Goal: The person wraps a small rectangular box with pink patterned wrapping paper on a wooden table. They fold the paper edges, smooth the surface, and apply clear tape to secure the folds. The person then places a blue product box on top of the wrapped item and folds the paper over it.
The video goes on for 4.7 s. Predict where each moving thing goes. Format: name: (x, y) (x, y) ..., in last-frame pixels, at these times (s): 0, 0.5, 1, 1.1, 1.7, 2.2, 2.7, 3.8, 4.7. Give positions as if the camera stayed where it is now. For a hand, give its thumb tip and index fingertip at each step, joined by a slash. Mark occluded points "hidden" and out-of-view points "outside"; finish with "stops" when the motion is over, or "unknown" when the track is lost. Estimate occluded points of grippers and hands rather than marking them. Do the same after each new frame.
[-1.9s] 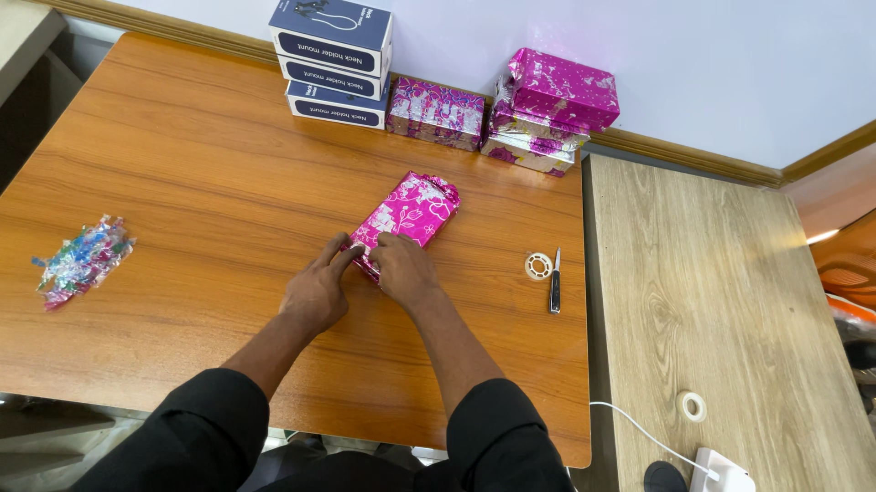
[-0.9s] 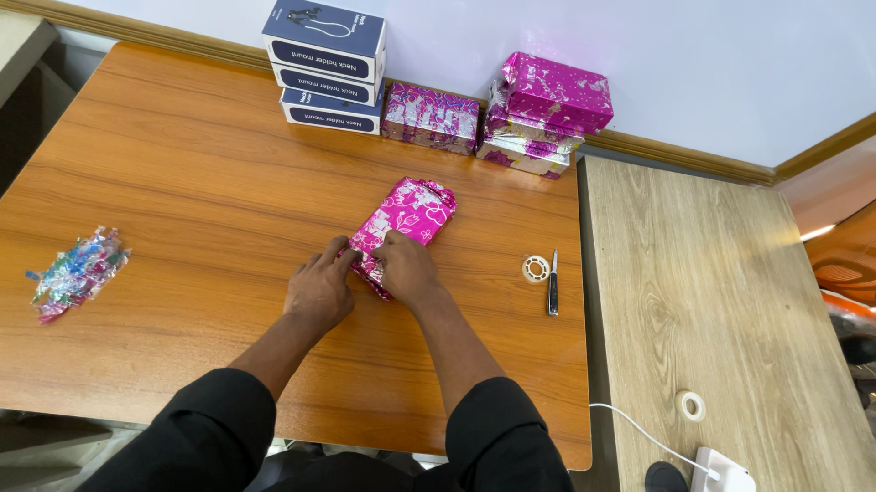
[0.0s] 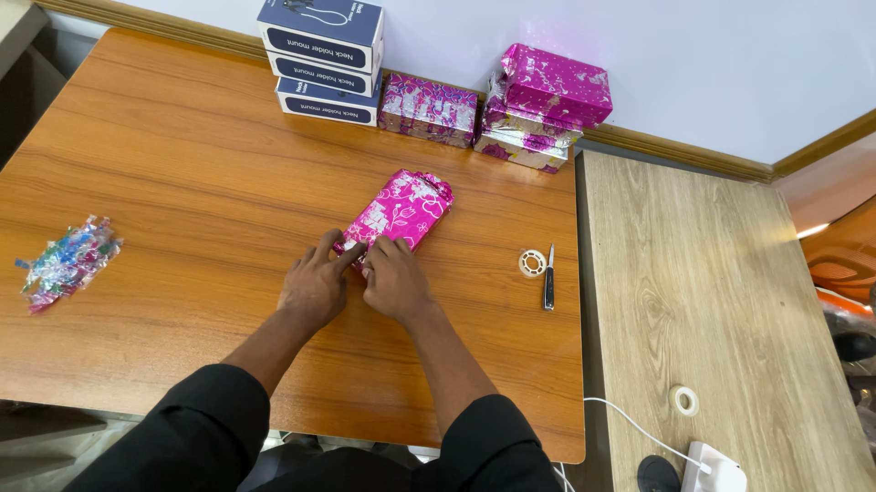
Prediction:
pink patterned foil wrapping paper: (397, 219) (389, 220) (363, 218) stops
small piece of clear tape: hidden hidden hidden hidden (362, 301) (317, 284) (254, 288) (95, 284) (75, 266)
left hand: (341, 278)/(362, 243) (339, 277)/(359, 245) (348, 274)/(351, 255) (348, 275)/(349, 259) (342, 277)/(346, 257) (296, 268)/(303, 254) (249, 295)/(253, 281) (86, 292)/(91, 295) (61, 279)/(69, 285)
right hand: (370, 269)/(370, 266) (362, 292)/(366, 283) (368, 285)/(374, 281) (365, 295)/(371, 291) (366, 306)/(375, 308) (322, 285)/(330, 284) (253, 280)/(266, 280) (99, 280)/(114, 275) (87, 254)/(91, 247)

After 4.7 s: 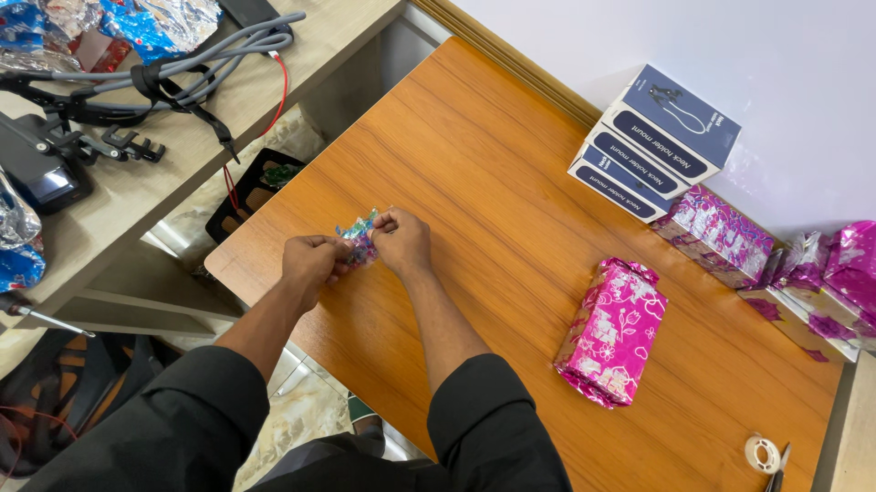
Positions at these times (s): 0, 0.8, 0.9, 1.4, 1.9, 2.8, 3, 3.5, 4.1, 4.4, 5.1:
pink patterned foil wrapping paper: (613, 332) (613, 332) (613, 332) (613, 332) (613, 332) (613, 332) (598, 324) (614, 329) (637, 325) (641, 330) (626, 322)
left hand: (348, 245)/(348, 250) (345, 242)/(336, 247) (344, 242)/(338, 244) (357, 279)/(367, 231) (366, 292)/(365, 229) (512, 323)/(512, 303) (541, 334)/(542, 323) (581, 347)/(563, 320) (591, 364)/(596, 316) (601, 369)/(611, 338) (596, 385)/(598, 350)
right hand: (372, 232)/(377, 227) (371, 230)/(378, 226) (373, 227)/(375, 224) (381, 231)/(374, 224) (382, 269)/(380, 228) (545, 312)/(544, 303) (602, 341)/(608, 336) (576, 385)/(642, 348) (608, 366)/(627, 359) (606, 376)/(618, 357) (614, 375)/(609, 368)

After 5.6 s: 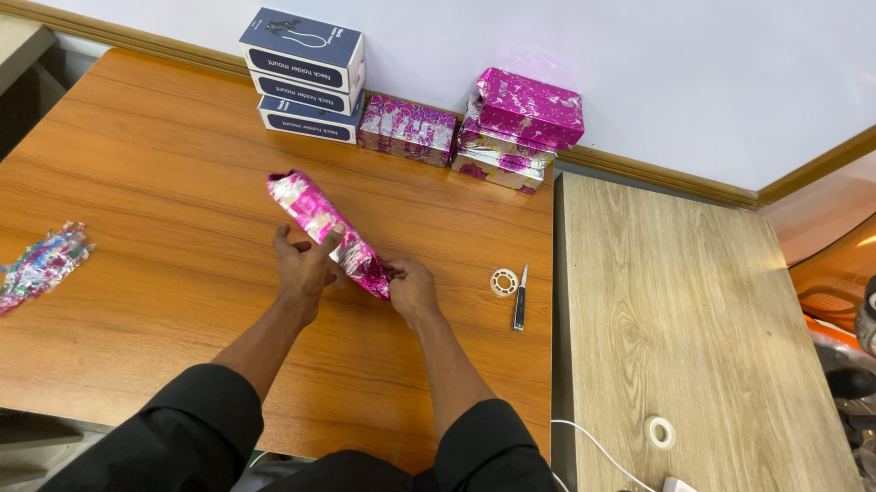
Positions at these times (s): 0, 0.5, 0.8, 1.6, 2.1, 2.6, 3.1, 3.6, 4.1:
pink patterned foil wrapping paper: (330, 232) (335, 247) (335, 246) (326, 253) (307, 258) (306, 251) (310, 254) (316, 244) (322, 250)
left hand: (339, 237)/(286, 231) (320, 252)/(280, 254) (296, 253)/(270, 255) (260, 251)/(249, 259) (209, 251)/(207, 257) (199, 239)/(189, 245) (253, 264)/(239, 256) (262, 234)/(249, 242) (262, 230)/(259, 227)
right hand: (394, 287)/(383, 269) (355, 269)/(363, 249) (352, 281)/(355, 260) (379, 277)/(387, 252) (376, 293)/(374, 271) (398, 267)/(390, 250) (384, 266)/(387, 251) (373, 265)/(384, 257) (392, 276)/(390, 257)

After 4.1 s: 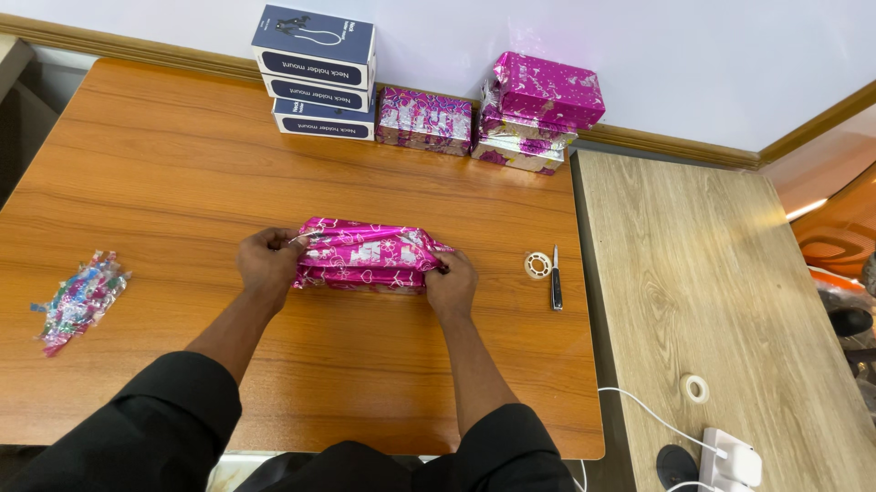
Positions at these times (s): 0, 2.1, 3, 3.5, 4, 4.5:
pink patterned foil wrapping paper: (370, 256) (353, 253) (361, 241) (342, 257) (355, 260) (354, 255)
right hand: (434, 272)/(430, 255) (406, 271)/(426, 251) (373, 281)/(394, 238) (358, 288)/(403, 238) (370, 296)/(409, 241) (378, 296)/(412, 235)

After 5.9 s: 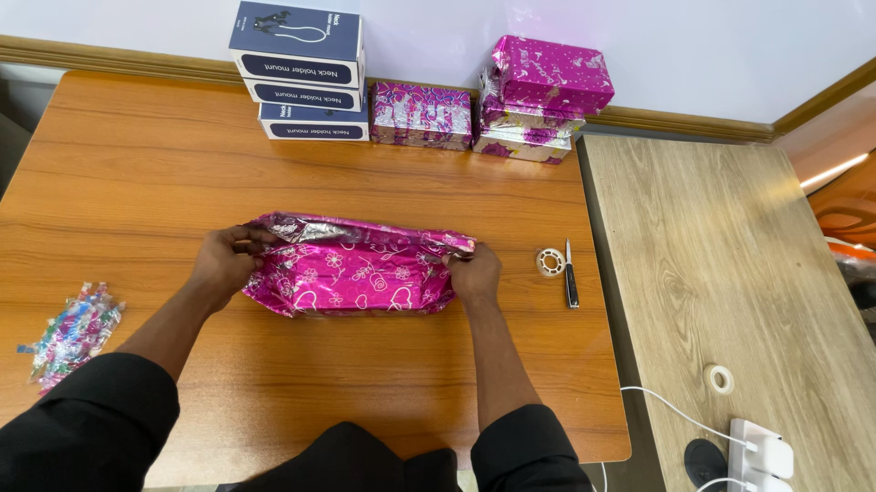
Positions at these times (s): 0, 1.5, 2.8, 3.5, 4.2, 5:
pink patterned foil wrapping paper: (359, 267) (334, 291) (299, 259) (286, 253) (303, 254) (355, 224)
blue product box: hidden hidden (384, 258) (382, 258) (367, 270) (374, 265)
left hand: (256, 263)/(274, 242) (345, 270)/(338, 273) (291, 273)/(252, 244) (353, 251)/(339, 252) (363, 253)/(348, 253) (348, 265)/(339, 240)
right hand: (448, 255)/(456, 250) (395, 263)/(415, 258) (397, 253)/(419, 224) (408, 246)/(435, 241) (409, 249)/(409, 229) (373, 277)/(432, 248)

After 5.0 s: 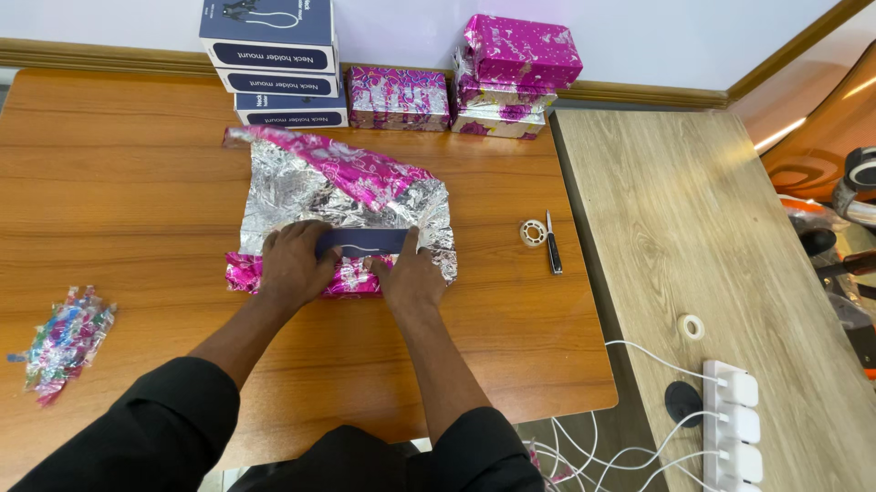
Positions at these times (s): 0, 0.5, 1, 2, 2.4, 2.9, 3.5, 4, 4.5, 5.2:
pink patterned foil wrapping paper: (342, 212) (340, 184) (348, 186) (352, 191) (353, 191) (351, 191) stops
left hand: (339, 253)/(327, 229) (335, 282)/(314, 231) (329, 285)/(306, 235) (321, 284)/(305, 231) (322, 287)/(305, 232) (317, 284)/(305, 233) (327, 286)/(305, 241) (321, 288)/(300, 261) stops
right hand: (365, 263)/(420, 231) (360, 268)/(409, 228) (338, 269)/(329, 251) (323, 261)/(313, 255) (321, 258)/(314, 259) (321, 260)/(315, 254) (318, 258)/(319, 261) (318, 265)/(317, 259) (322, 262)/(322, 258) (324, 267)/(335, 260)

